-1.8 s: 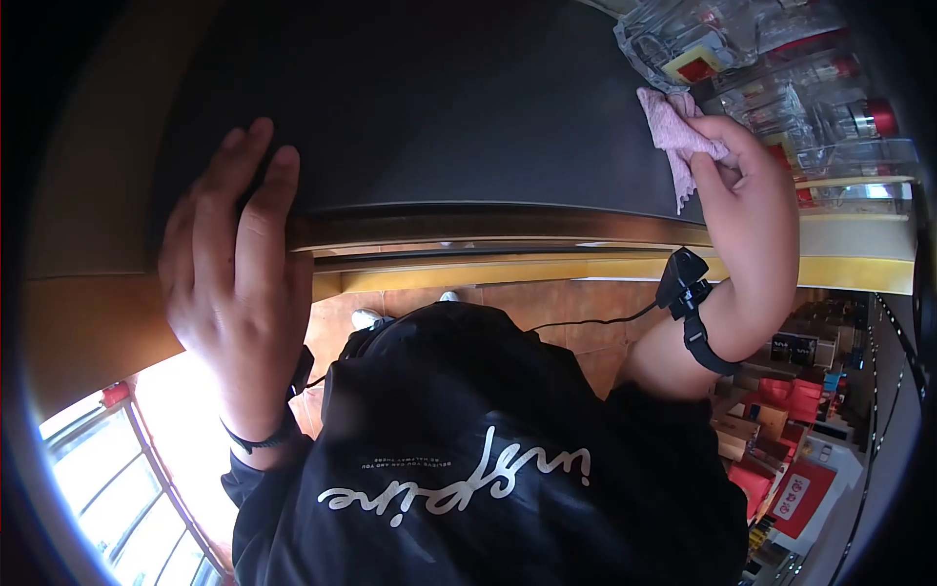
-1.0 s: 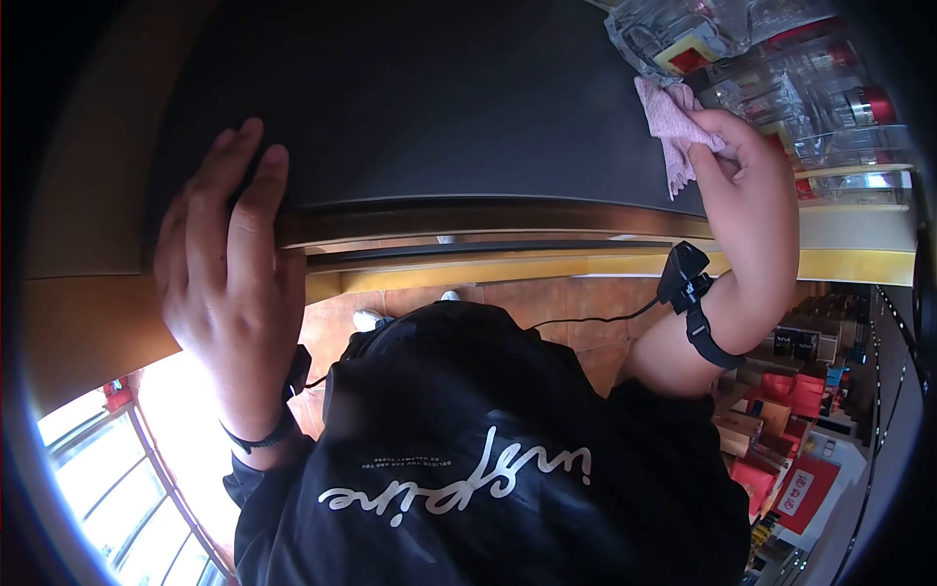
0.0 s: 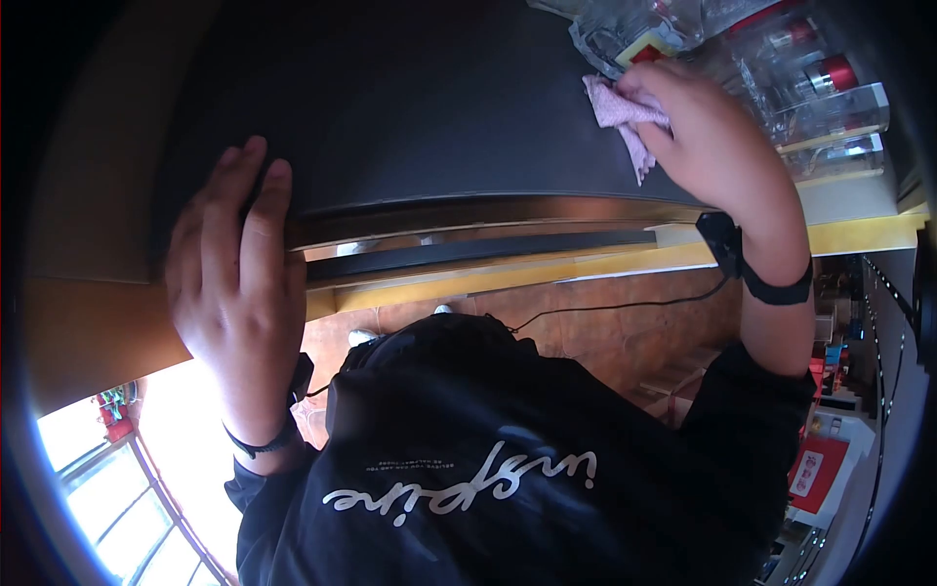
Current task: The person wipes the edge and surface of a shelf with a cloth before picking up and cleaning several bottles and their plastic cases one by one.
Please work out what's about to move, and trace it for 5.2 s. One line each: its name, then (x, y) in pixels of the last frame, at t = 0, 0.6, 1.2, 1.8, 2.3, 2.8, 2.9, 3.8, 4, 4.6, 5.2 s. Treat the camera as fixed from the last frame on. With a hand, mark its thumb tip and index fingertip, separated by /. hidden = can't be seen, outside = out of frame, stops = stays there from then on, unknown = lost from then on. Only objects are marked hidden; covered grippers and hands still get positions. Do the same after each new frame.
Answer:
pink cleaning cloth: (619, 113) (594, 124) (473, 81) (434, 9) outside outside outside (371, 22) (447, 104) (644, 183) (735, 186)
left hand: (244, 246)/(274, 166) (258, 215)/(273, 168) (267, 231)/(269, 169) (274, 238)/(265, 174) (268, 245)/(265, 171) (268, 244)/(265, 171) (268, 245)/(266, 173) (271, 246)/(272, 172) (271, 246)/(274, 169) (275, 241)/(291, 166) (544, 330)/(575, 237)
right hand: (648, 121)/(625, 84) (623, 136)/(605, 104) (509, 76)/(498, 65) (447, 12)/(449, 5) (414, 30)/outside outside outside (408, 31)/(376, 15) (485, 104)/(468, 82) (663, 213)/(667, 172) (741, 209)/(753, 171)

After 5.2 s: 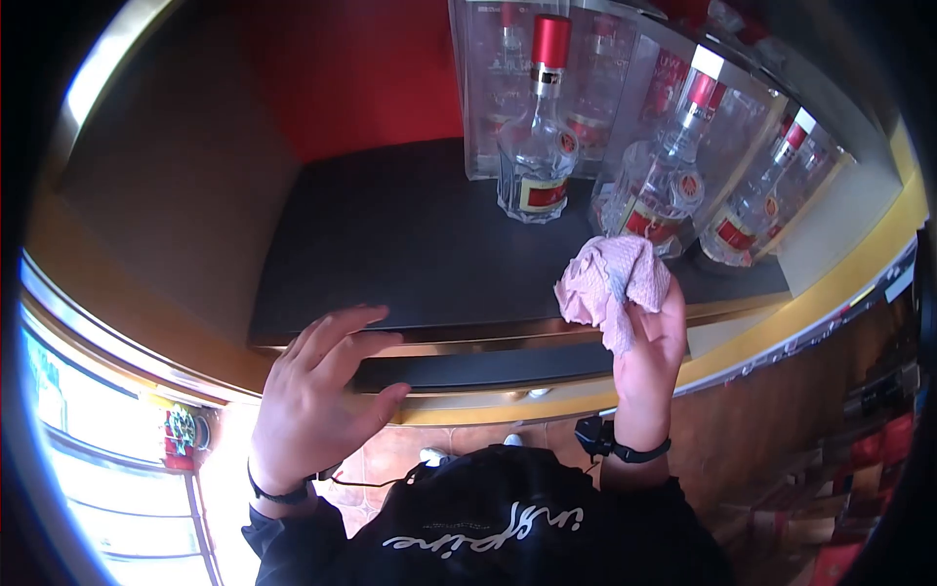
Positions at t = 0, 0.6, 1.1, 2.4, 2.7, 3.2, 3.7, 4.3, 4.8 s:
pink cleaning cloth: (611, 283) (629, 265) (529, 196) (478, 172) (484, 167) (466, 142) (444, 160) (425, 201) (430, 250)
clear glass liquor bottle with red cap: (537, 158) (537, 158) (533, 139) (432, 167) (417, 176) (421, 183) (416, 190) (417, 194) (424, 188)
left hand: (391, 392)/(386, 341) (521, 189)/(505, 147) (564, 118)/(526, 96) (441, 105)/(432, 111) (420, 110)/(403, 125) (417, 131)/(417, 127) (420, 142)/(407, 144) (426, 141)/(415, 130) (418, 146)/(399, 127)
right hand: (618, 303)/(639, 259) (627, 290)/(648, 239) (554, 219)/(552, 181) (501, 175)/(497, 143) (507, 169)/(507, 141) (484, 146)/(479, 115) (454, 165)/(449, 136) (451, 200)/(424, 182) (446, 265)/(437, 256)

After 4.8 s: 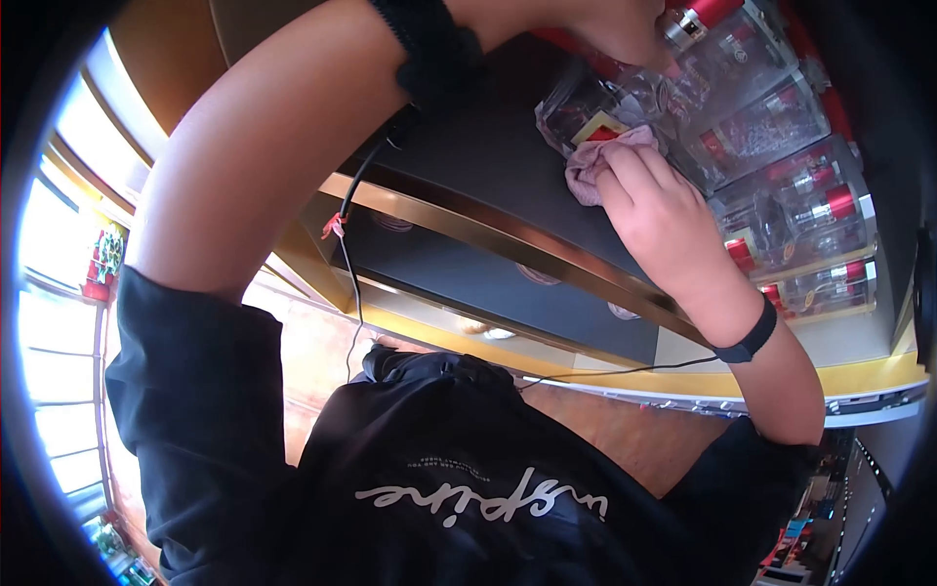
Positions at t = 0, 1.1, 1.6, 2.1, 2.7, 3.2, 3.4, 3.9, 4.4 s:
pink cleaning cloth: (597, 161) (604, 166) (656, 114) (665, 137) (695, 42) (692, 19) outside outside outside
left hand: (651, 67)/(622, 33) (663, 76)/(631, 40) (667, 73)/(641, 44) (677, 71)/(642, 43) (648, 71)/(639, 39) (650, 71)/(643, 46) (658, 72)/(633, 41) (670, 74)/(632, 47) (668, 74)/(626, 48)
right hand: (604, 186)/(605, 173) (622, 195)/(624, 176) (674, 138)/(688, 116) (684, 143)/(695, 121) (701, 74)/(715, 36) (700, 59)/(702, 17) (763, 30)/outside (730, 2)/outside outside

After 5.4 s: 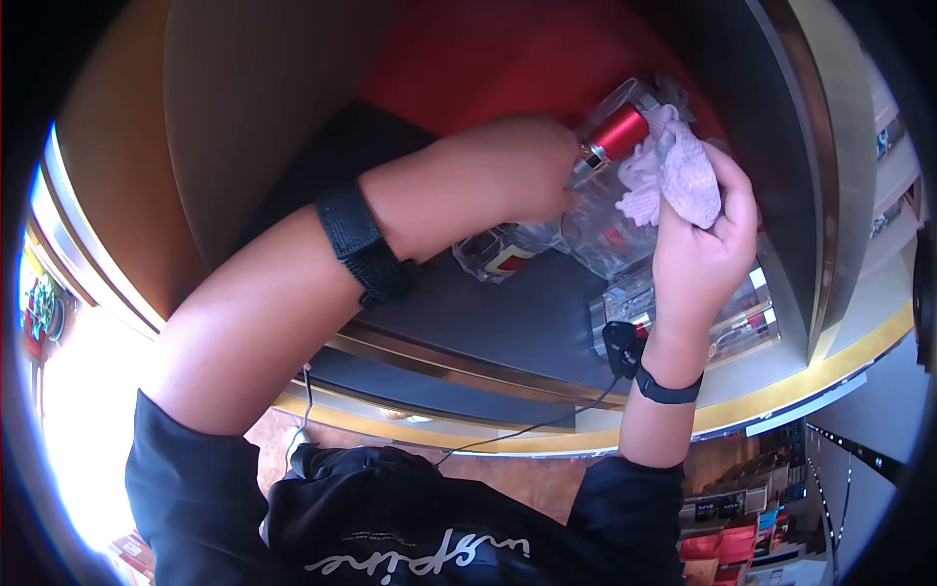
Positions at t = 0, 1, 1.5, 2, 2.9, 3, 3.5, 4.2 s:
pink cleaning cloth: (671, 171) (691, 200) (615, 195) (589, 210) (569, 267) (573, 262) (515, 304) (539, 293)
clear glass liquor bottle with red cap: (520, 233) (534, 243) (529, 252) (528, 248) stops
left hand: (577, 205)/(546, 178) (600, 217)/(565, 174) (591, 228)/(577, 171) (583, 234)/(578, 183) (602, 206)/(557, 175) (599, 206)/(556, 173) (598, 210)/(554, 173) (599, 216)/(553, 170)
right hand: (663, 173)/(692, 142) (705, 196)/(741, 160) (611, 209)/(623, 173) (585, 231)/(590, 192) (580, 280)/(586, 258) (579, 278)/(582, 256) (530, 320)/(525, 303) (542, 292)/(549, 282)

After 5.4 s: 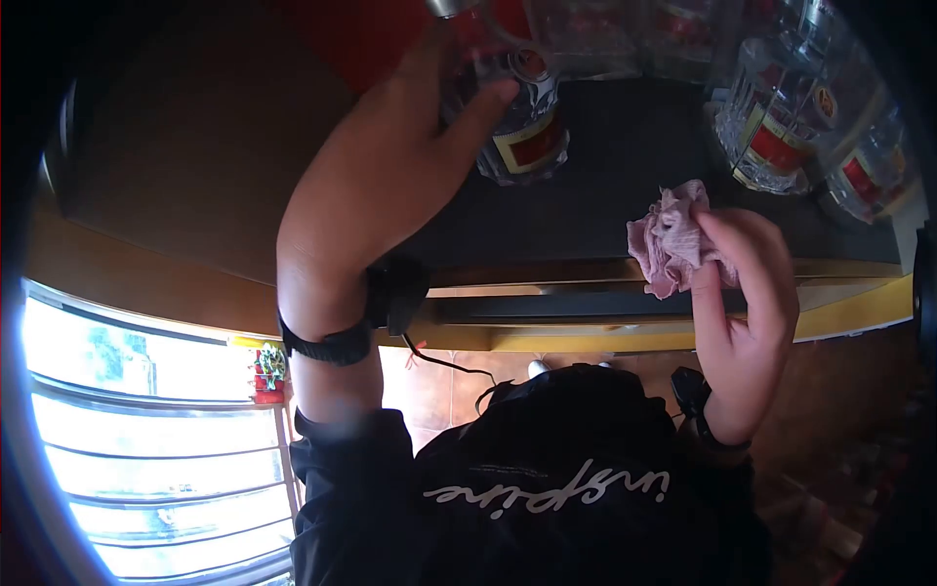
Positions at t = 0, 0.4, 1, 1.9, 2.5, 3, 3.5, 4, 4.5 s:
pink cleaning cloth: (674, 240) (652, 230) (558, 125) (590, 106) (590, 153) (582, 169) (547, 155) (570, 124) (494, 32)
clear glass liquor bottle with red cap: (512, 110) (495, 99) (501, 149) (483, 149) (482, 156) (510, 132) (512, 107) (505, 111) (504, 122)
left hand: (517, 100)/(473, 48) (490, 100)/(443, 42) (478, 137)/(464, 70) (495, 223)/(461, 118) (513, 191)/(459, 76) (574, 61)/(480, 60) (514, 61)/(492, 54) (510, 74)/(495, 62) (549, 82)/(511, 24)
right hand: (709, 261)/(703, 211) (664, 276)/(670, 215) (595, 158)/(575, 67) (589, 147)/(561, 83) (622, 174)/(594, 112) (622, 191)/(593, 136) (578, 191)/(556, 143) (591, 160)/(566, 100) (521, 45)/outside

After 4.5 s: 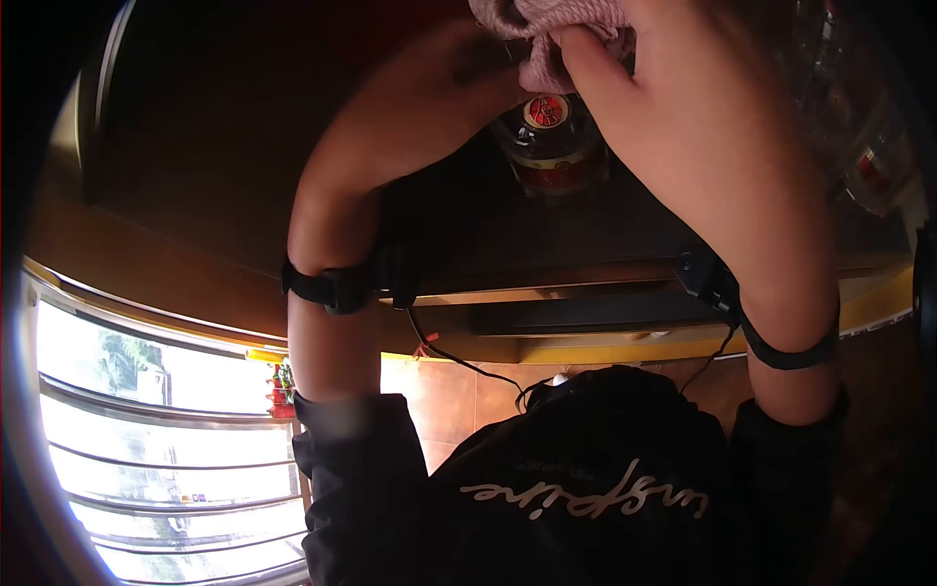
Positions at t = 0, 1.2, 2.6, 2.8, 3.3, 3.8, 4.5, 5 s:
pink cleaning cloth: (549, 29) (589, 78) (552, 79) (598, 126) outside (573, 81) (597, 158) (512, 76)
clear glass liquor bottle with red cap: (549, 125) (526, 118) (506, 115) (510, 111) (494, 96) (501, 119) (488, 141) (499, 140)
left hand: (596, 83)/(551, 25) (524, 68)/(533, 31) (491, 78)/(474, 39) (487, 76)/(484, 35) (533, 103)/(473, 49) (530, 113)/(464, 48) (510, 124)/(443, 75) (493, 121)/(476, 55)
right hand: (575, 44)/outside (608, 103)/(593, 57) (578, 101)/(567, 51) (616, 129)/(608, 91) outside (592, 101)/(569, 58) (615, 151)/(598, 129) (522, 55)/(498, 27)

